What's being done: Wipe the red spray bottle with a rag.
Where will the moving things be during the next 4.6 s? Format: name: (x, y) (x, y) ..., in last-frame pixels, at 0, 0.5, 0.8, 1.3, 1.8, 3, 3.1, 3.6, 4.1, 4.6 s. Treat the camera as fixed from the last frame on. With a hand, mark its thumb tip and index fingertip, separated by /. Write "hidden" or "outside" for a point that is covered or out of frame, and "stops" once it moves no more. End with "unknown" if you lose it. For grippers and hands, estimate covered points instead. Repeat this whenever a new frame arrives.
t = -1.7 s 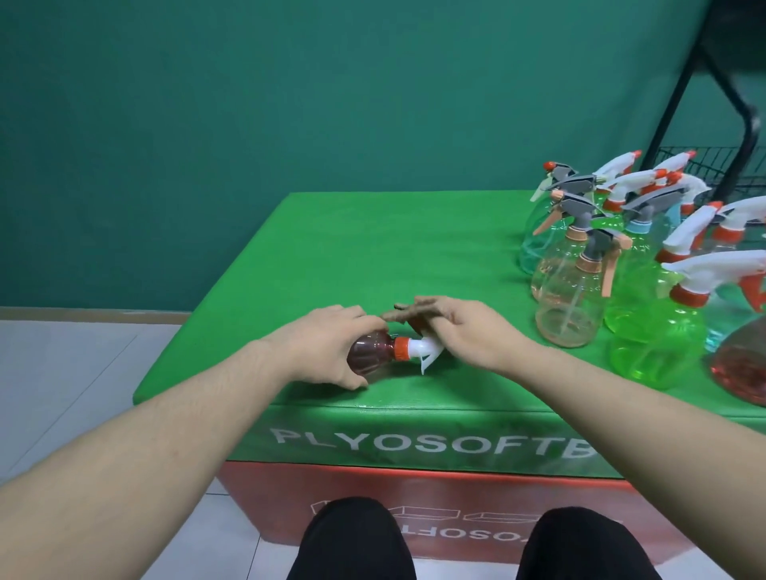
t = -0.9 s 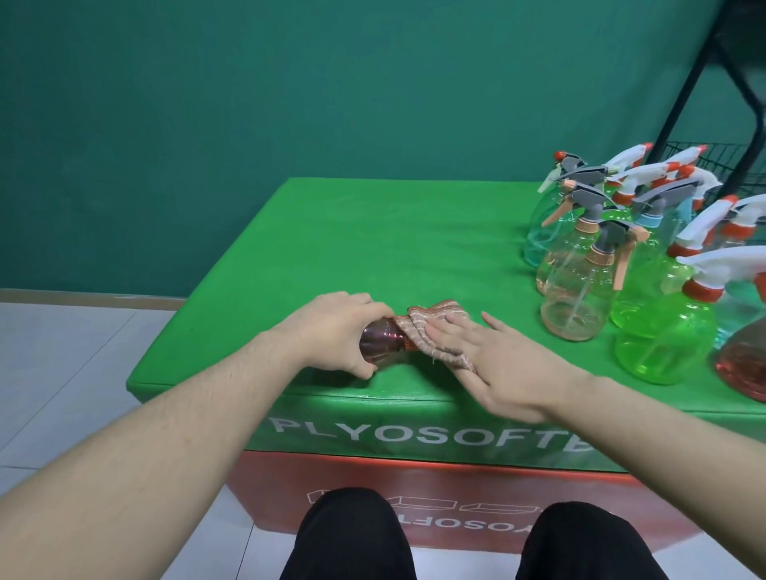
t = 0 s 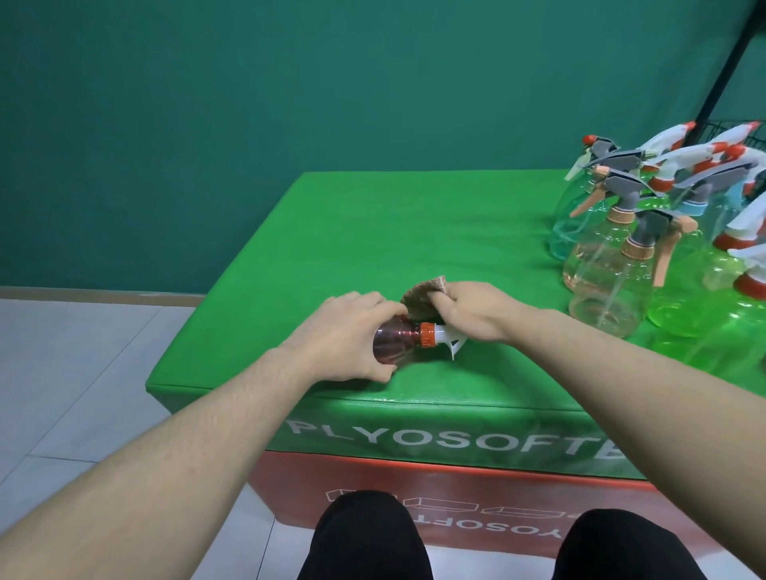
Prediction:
red spray bottle with blue nozzle tip: (394, 340) (391, 335) (388, 314) (391, 318) (390, 305) (420, 302) (428, 308) (419, 301) (432, 301) (434, 301)
brown striped rag: (424, 295) (455, 302) (454, 302) (454, 267) (438, 295) (475, 282) (482, 279) (471, 283) (472, 285) (471, 272)
left hand: (401, 364)/(409, 307) (401, 362)/(408, 305) (400, 344)/(395, 290) (400, 343)/(395, 291) (413, 330)/(394, 276) (438, 330)/(429, 275) (437, 342)/(436, 282) (427, 323)/(423, 272) (456, 324)/(423, 282) (450, 324)/(433, 287)
right hand: (429, 292)/(435, 315) (469, 306)/(450, 295) (457, 325)/(438, 311) (452, 270)/(430, 275) (447, 277)/(415, 299) (498, 267)/(459, 260) (500, 259)/(461, 256) (477, 252)/(443, 275) (477, 275)/(443, 278) (461, 270)/(430, 288)

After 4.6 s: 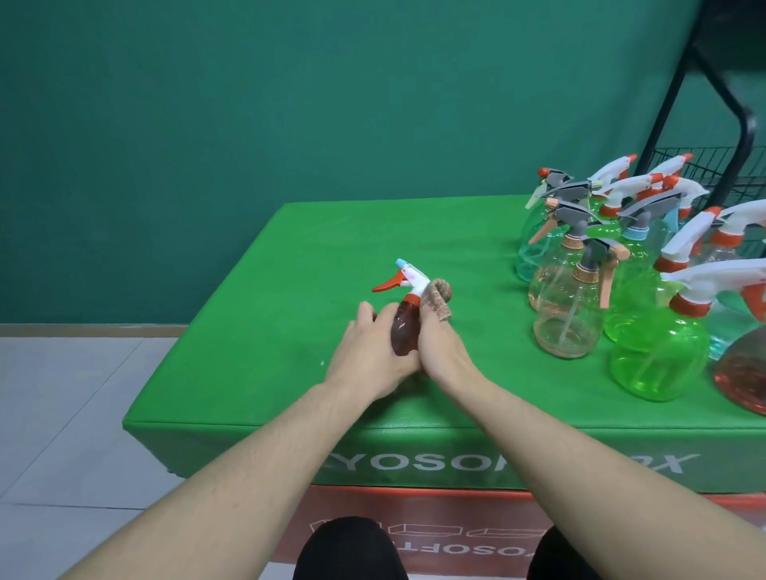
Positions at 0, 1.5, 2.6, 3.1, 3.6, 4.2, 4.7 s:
red spray bottle with blue nozzle tip: (405, 328) (402, 348) (384, 349) (381, 339) (390, 308) (393, 347) (388, 345)
brown striped rag: (438, 299) (408, 307) (390, 305) (387, 341) (380, 356) (398, 292) (399, 346)
left hand: (420, 349)/(403, 314) (383, 310)/(406, 315) (371, 312)/(409, 312) (373, 306)/(389, 319) (365, 314)/(407, 329) (378, 323)/(398, 319) (379, 318)/(393, 315)
right hand: (427, 298)/(401, 315) (414, 327)/(397, 302) (389, 310)/(388, 284) (388, 369)/(389, 319) (387, 395)/(381, 347) (401, 301)/(393, 272) (392, 379)/(402, 321)

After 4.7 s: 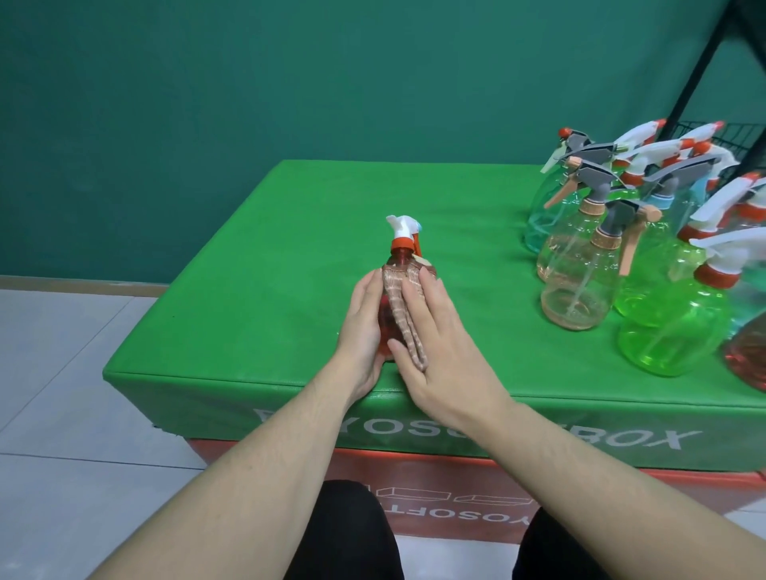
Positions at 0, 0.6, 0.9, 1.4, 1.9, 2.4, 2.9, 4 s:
red spray bottle with blue nozzle tip: (389, 306) (394, 302) (398, 308) (384, 309) (390, 268) (386, 305) (379, 306) (398, 311)
brown striped rag: (402, 305) (402, 291) (405, 248) (389, 292) (387, 309) (395, 260) (388, 289) (409, 260)
left hand: (381, 276)/(395, 275) (393, 278)/(410, 281) (388, 282)/(403, 282) (378, 280)/(396, 284) (386, 262)/(401, 282) (385, 283)/(413, 288) (378, 271)/(401, 281) (392, 284)/(410, 290)
right hand: (393, 338)/(406, 280) (394, 317)/(412, 270) (410, 255)/(410, 233) (394, 321)/(396, 273) (394, 347)/(394, 294) (397, 267)/(398, 237) (396, 323)/(399, 270) (411, 269)/(407, 242)

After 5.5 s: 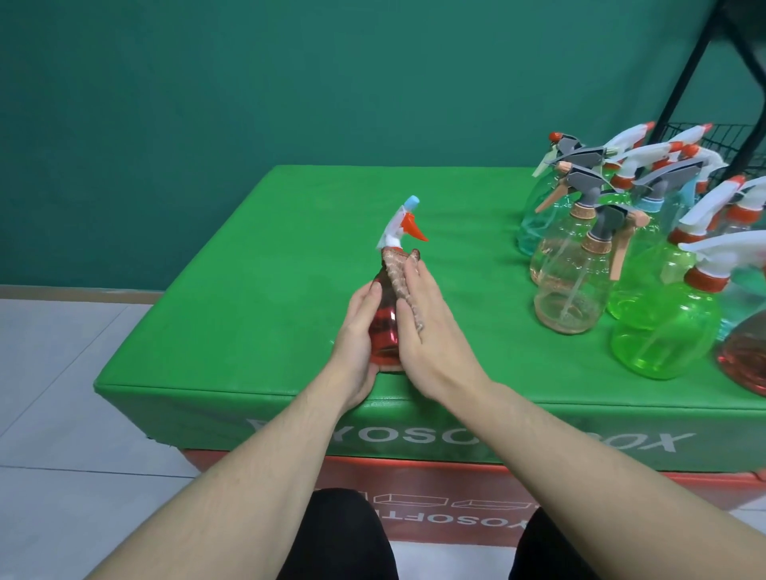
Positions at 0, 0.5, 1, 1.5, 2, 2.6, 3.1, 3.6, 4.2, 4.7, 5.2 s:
red spray bottle with blue nozzle tip: (385, 317) (377, 298) (395, 314) (383, 312) (380, 286) (391, 310) (371, 298) (383, 311) (375, 299) (380, 294) (391, 296)
brown striped rag: (400, 281) (400, 322) (407, 273) (395, 290) (382, 313) (412, 268) (390, 313) (395, 290) (399, 297) (399, 306) (413, 262)
left hand: (382, 288)/(394, 286) (388, 292)/(377, 286) (392, 291)/(398, 285) (377, 292)/(394, 289) (360, 291)/(388, 291) (395, 294)/(394, 284) (373, 288)/(378, 283) (377, 291)/(391, 283) (399, 295)/(388, 285) (402, 285)/(390, 282) (393, 294)/(401, 294)
right hand: (400, 300)/(405, 260) (396, 359)/(404, 301) (411, 287)/(411, 250) (399, 319)/(403, 269) (391, 352)/(390, 293) (408, 278)/(406, 246) (393, 355)/(399, 297) (400, 319)/(404, 270) (396, 323)/(404, 273) (399, 333)/(402, 278) (415, 264)/(396, 251)

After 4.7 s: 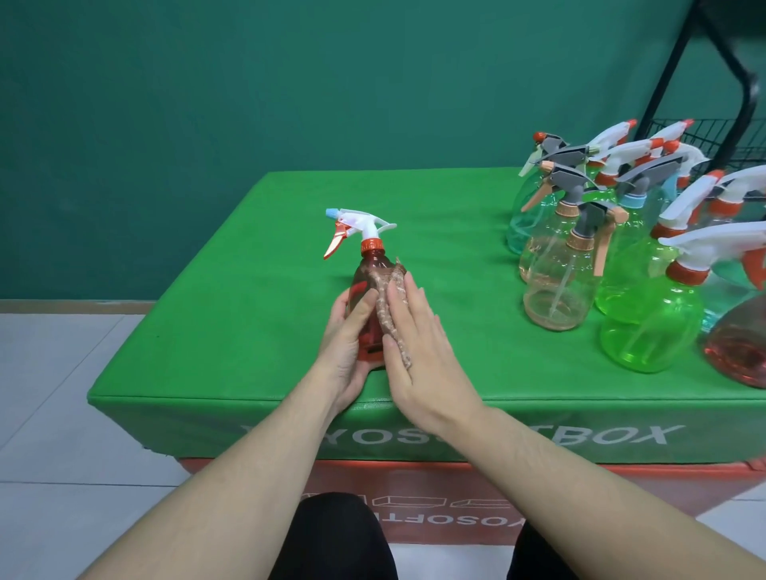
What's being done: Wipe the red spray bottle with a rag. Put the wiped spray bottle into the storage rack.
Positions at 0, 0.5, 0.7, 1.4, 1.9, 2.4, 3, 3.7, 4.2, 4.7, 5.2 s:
red spray bottle with blue nozzle tip: (369, 297) (381, 298) (378, 289) (335, 268) (377, 269) (529, 311) (550, 329) stops
brown striped rag: (388, 309) (401, 264) (399, 255) (390, 316) (406, 312) stops
green spray bottle with white head: (608, 139) (608, 139) (608, 139) (608, 139) (608, 139) (608, 139) (608, 139) (608, 139) (608, 139) (608, 139) (632, 151)
left hand: (388, 288)/(380, 285) (382, 297)/(391, 296) (376, 286)/(382, 283) (354, 282)/(315, 250) (397, 284)/(354, 245) (567, 338)/(514, 284) (594, 327)/(503, 283) (664, 99)/(652, 102) (698, 34)/(687, 36) (722, 41)/(714, 41) (648, 104)/(636, 89)
right hand: (388, 335)/(390, 281) (403, 266)/(383, 254) (404, 263)/(396, 248) (395, 277)/(375, 275) (411, 313)/(418, 282) (603, 356)/(591, 322) (691, 363)/(661, 337) (698, 162)/(666, 162) (720, 45)/(695, 61) outside (705, 99)/(672, 100)

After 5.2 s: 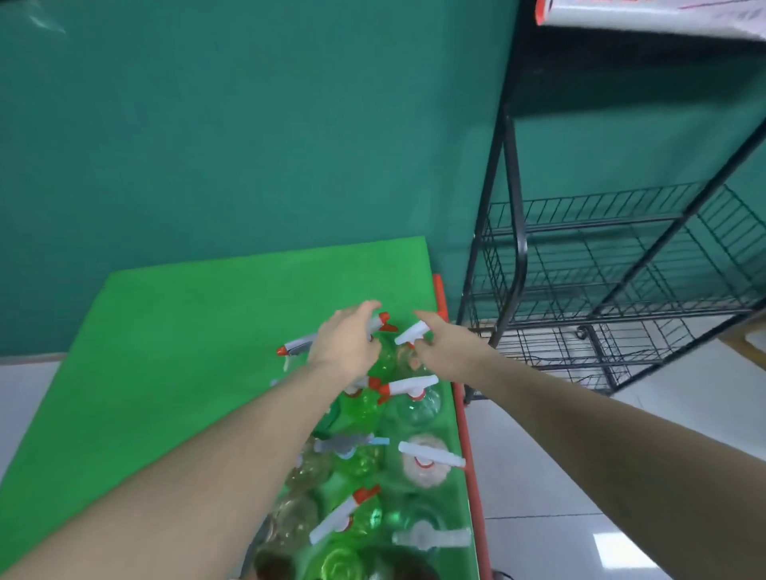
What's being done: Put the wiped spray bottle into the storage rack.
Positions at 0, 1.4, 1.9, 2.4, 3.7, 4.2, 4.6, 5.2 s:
green spray bottle with white head: (382, 354) (556, 233) (548, 228) (521, 237) (506, 232) stops
clear pinkish spray bottle: (412, 354) (638, 234) (585, 215) (555, 223) stops
green spray bottle with white head: (357, 407) (357, 407) (357, 407) (357, 407) (357, 407) (357, 407) (383, 378) (502, 297)
clear pale teal spray bottle: (416, 404) (416, 404) (416, 404) (416, 404) (416, 404) (416, 404) (429, 386) (578, 290)
left hand: (371, 337)/(376, 297) (583, 140)/(582, 139) (576, 173)/(563, 160) (538, 195)/(526, 185) (421, 309)/(411, 295) (352, 400)/(352, 358) (368, 361)/(365, 367) (496, 250)/(484, 251)
right hand: (420, 338)/(416, 304) (691, 164)/(663, 158) (600, 180)/(578, 174) (560, 190)/(545, 186) (453, 286)/(437, 275) (404, 385)/(399, 381) (431, 358)/(429, 358) (584, 246)/(594, 248)

